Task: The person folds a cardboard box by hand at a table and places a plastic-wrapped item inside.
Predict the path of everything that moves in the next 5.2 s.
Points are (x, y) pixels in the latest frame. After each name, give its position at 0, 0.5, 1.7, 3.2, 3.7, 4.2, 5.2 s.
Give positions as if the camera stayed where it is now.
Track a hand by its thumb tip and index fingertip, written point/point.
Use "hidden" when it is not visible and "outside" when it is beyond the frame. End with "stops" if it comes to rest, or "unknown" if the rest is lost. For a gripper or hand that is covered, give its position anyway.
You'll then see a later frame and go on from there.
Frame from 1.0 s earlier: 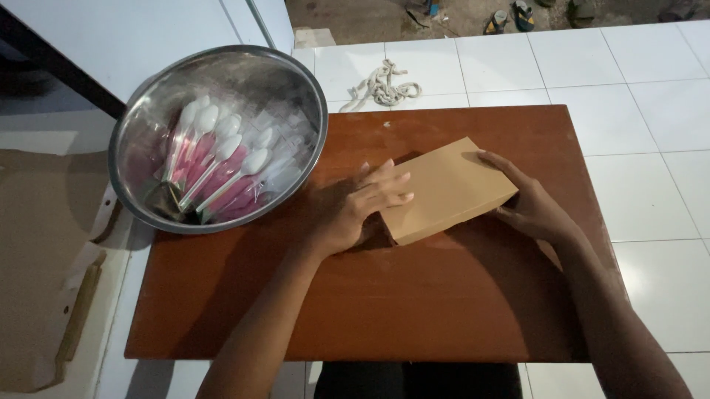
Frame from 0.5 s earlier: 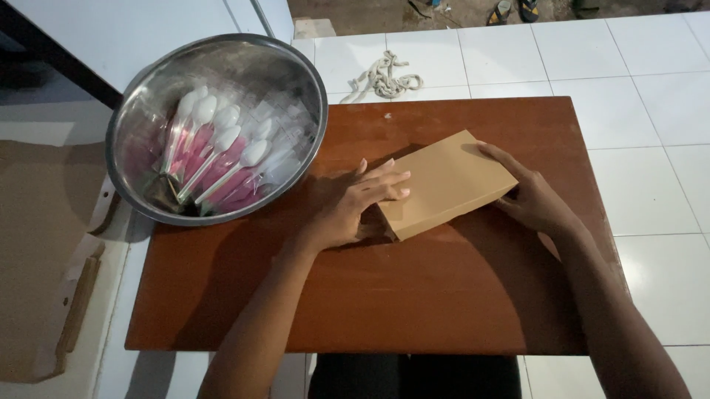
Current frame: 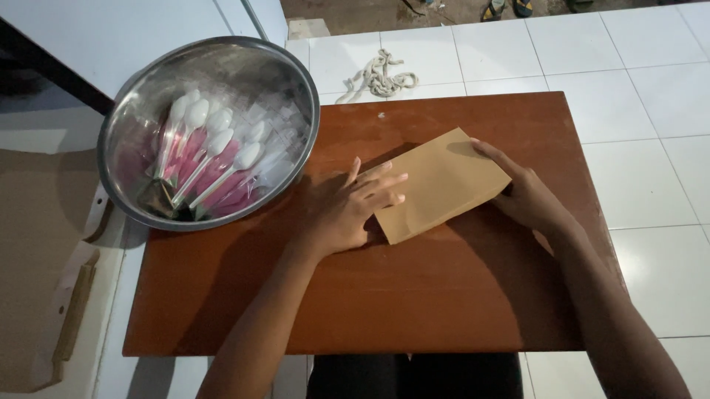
brown cardboard box: (437, 185) (414, 164) (383, 168) (382, 167) (381, 167) (379, 164) (380, 162)
left hand: (380, 234)/(395, 204) (383, 208)/(406, 171) (411, 209)/(414, 165) (413, 205)/(411, 159) (412, 204)/(409, 159) (416, 197)/(400, 154) (416, 201)/(411, 154)
right hand: (478, 197)/(475, 138) (472, 195)/(483, 129) (446, 204)/(451, 148) (434, 205)/(461, 152) (428, 206)/(447, 147) (432, 198)/(458, 160) (444, 194)/(465, 148)

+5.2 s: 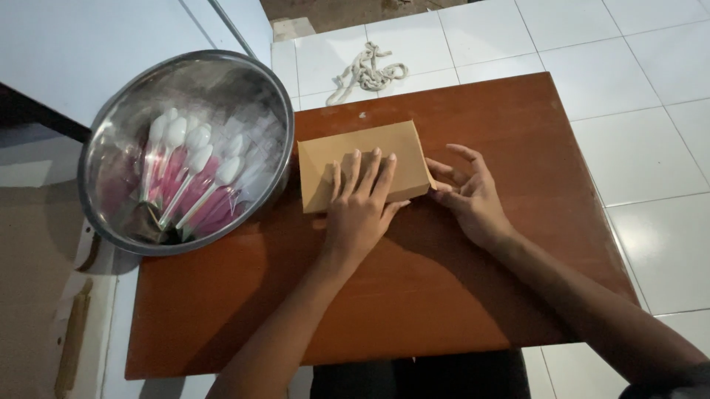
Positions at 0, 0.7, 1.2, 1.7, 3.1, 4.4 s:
brown cardboard box: (365, 166) (363, 165) (363, 167) (357, 170) (372, 163) (396, 155)
left hand: (406, 204)/(394, 156) (397, 200)/(392, 158) (392, 191)/(382, 161) (322, 181)/(309, 134) (348, 212)/(344, 147) (365, 194)/(347, 157)
right hand: (434, 194)/(452, 144) (430, 187)/(432, 162) (442, 178)/(451, 140) (398, 168)/(412, 123) (406, 215)/(389, 143) (454, 139)/(455, 93)

